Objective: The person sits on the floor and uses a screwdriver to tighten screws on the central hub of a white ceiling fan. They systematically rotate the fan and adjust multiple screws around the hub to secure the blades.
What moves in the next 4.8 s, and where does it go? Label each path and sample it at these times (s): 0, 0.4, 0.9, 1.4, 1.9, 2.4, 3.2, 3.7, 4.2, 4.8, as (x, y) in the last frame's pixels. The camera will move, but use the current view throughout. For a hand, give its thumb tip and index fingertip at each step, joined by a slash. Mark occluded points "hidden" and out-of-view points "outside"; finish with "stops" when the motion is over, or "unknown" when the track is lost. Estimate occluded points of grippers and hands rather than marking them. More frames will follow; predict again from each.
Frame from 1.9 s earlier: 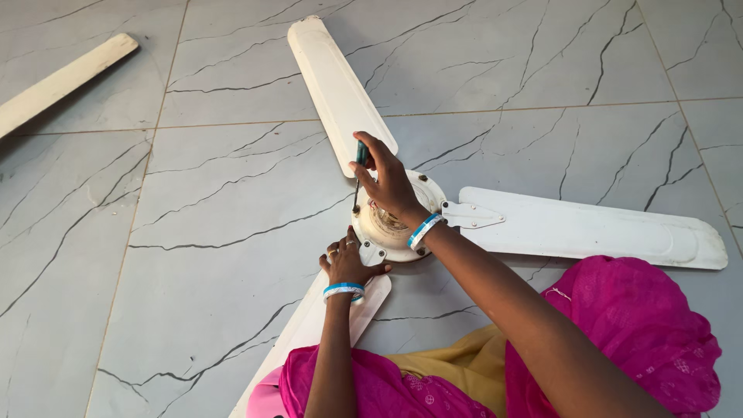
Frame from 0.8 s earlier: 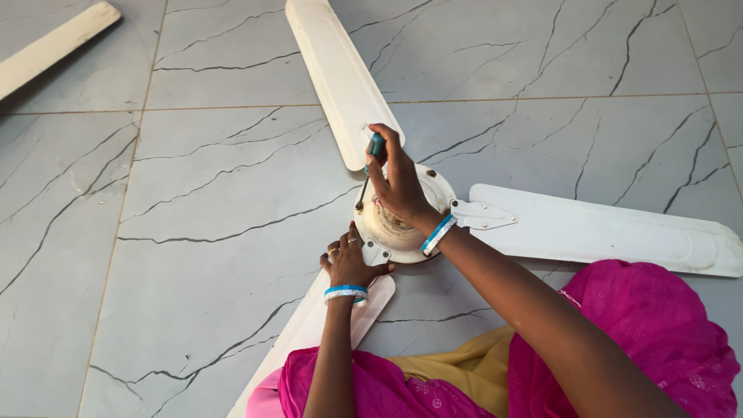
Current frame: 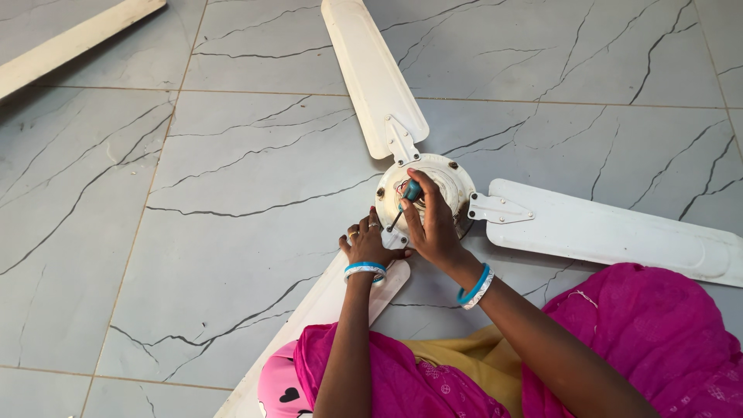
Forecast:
teal-handled screwdriver: (409, 199) (398, 204) (386, 205) (389, 207) (408, 218) (405, 219) (402, 229) (421, 221) (440, 213) (484, 208)
right hand: (405, 202)/(413, 172) (393, 208)/(397, 180) (382, 213)/(382, 191) (386, 212)/(379, 191) (416, 214)/(403, 189) (405, 228)/(394, 205) (393, 226)/(379, 206) (398, 233)/(371, 217) (440, 218)/(435, 189) (481, 211)/(486, 185)

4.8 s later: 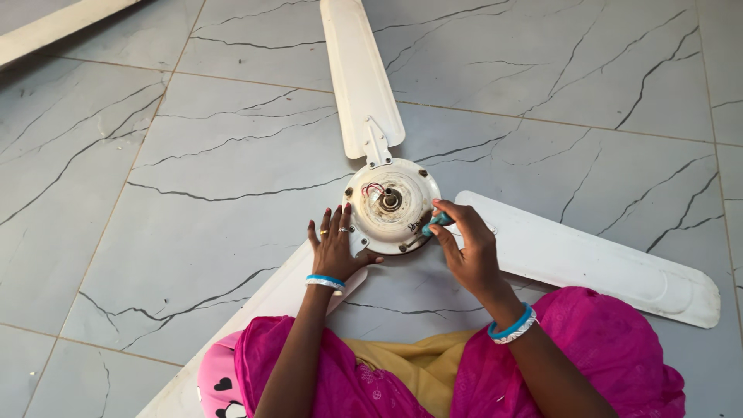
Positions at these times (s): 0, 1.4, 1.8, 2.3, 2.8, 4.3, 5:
teal-handled screwdriver: (433, 225) (406, 237) (408, 237) (411, 236) (412, 236) (477, 193) (478, 198)
left hand: (383, 264)/(344, 205) (405, 253)/(409, 238) (405, 255)/(410, 241) (407, 256)/(408, 242) (408, 257)/(409, 243) (403, 189)/(374, 177) (412, 184)/(378, 173)
right hand: (431, 228)/(437, 203) (403, 245)/(406, 226) (407, 244)/(411, 224) (411, 242)/(416, 223) (410, 246)/(416, 223) (475, 195)/(488, 170) (480, 198)/(492, 174)

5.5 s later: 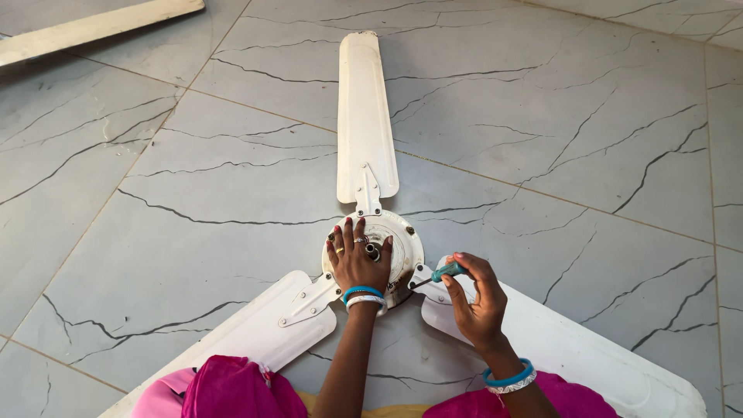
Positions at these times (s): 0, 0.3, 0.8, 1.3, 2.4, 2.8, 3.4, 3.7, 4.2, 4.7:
teal-handled screwdriver: (441, 274) (440, 273) (441, 270) (435, 271) (428, 267) (448, 252) (447, 251) (445, 252) (439, 258) (434, 256)
left hand: (389, 239)/(359, 220) (386, 240)/(360, 219) (385, 240)/(359, 219) (384, 239)/(359, 219) (379, 243)/(358, 223) stops
right hand: (445, 278)/(459, 256) (445, 279)/(457, 258) (443, 272)/(454, 254) (424, 275)/(437, 254) (422, 265)/(430, 243) (455, 244)/(461, 224) (453, 246)/(455, 226) (452, 249)/(451, 228) (430, 258)/(437, 240) (440, 254)/(432, 234)

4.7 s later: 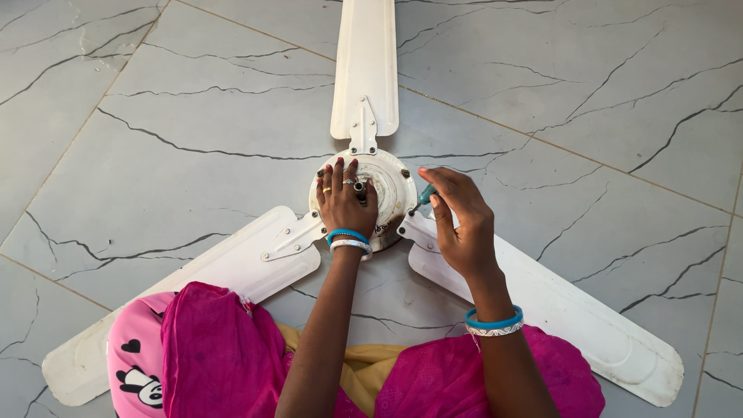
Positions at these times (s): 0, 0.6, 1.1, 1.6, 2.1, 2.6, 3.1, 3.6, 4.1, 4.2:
teal-handled screwdriver: (425, 196) (429, 199) (420, 202) (423, 200) (433, 194) (429, 194) (428, 192) (439, 151) (430, 153) (430, 153)
right hand: (432, 195)/(424, 172) (417, 201)/(427, 188) (414, 203)/(410, 181) (424, 194)/(424, 175) (443, 188)/(443, 166) (434, 193)/(434, 167) (432, 194)/(433, 164) (446, 147)/(457, 126) (436, 151)/(445, 132) (438, 151)/(447, 131)

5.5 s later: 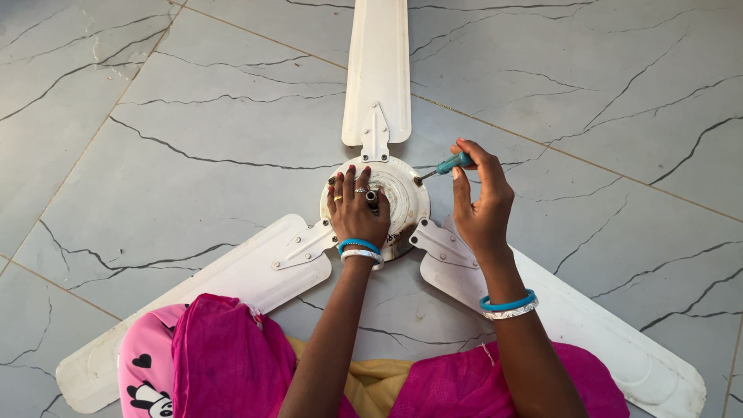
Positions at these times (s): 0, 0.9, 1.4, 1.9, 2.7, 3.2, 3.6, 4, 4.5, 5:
teal-handled screwdriver: (446, 166) (448, 164) (452, 172) (446, 172) (434, 189) (328, 157) (324, 159) (301, 159) (284, 164) (298, 185)
left hand: (379, 192)/(365, 169) (380, 191)/(366, 168) (380, 191)/(366, 166) (383, 190)/(374, 170) (388, 217)/(373, 171) (345, 258)/(322, 204) (342, 259)/(324, 205) (343, 257)/(328, 207) (342, 257)/(329, 217) (341, 258)/(331, 215)
right hand: (453, 165)/(459, 141) (457, 164)/(464, 131) (443, 170)/(458, 158) (439, 171)/(451, 146) (439, 181)/(453, 156) (326, 135)/(334, 114) (326, 144)/(336, 123) (289, 156)/(294, 131) (275, 172)/(273, 148) (303, 178)/(302, 154)

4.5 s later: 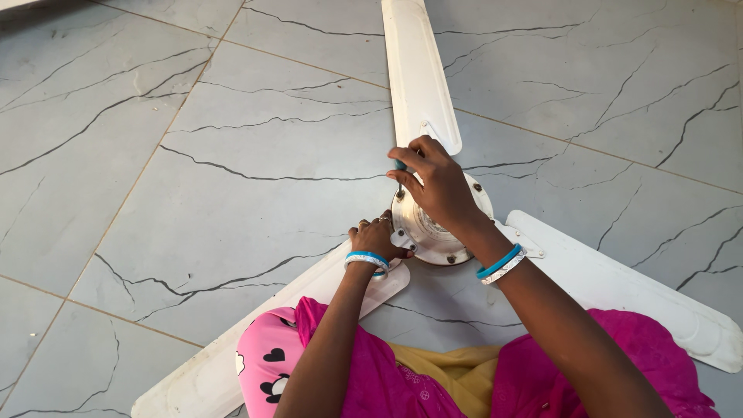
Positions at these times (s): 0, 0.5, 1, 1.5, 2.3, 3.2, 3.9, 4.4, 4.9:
teal-handled screwdriver: (401, 170) (428, 183) (420, 204) (420, 210) (424, 211) (425, 223) (431, 214) (426, 211) (441, 219)
right hand: (391, 177)/(392, 156) (432, 177)/(431, 156) (425, 200)/(425, 177) (425, 207)/(425, 186) (429, 209)/(429, 187) (422, 228)/(428, 205) (434, 214)/(439, 190) (418, 221)/(432, 192) (447, 219)/(454, 197)

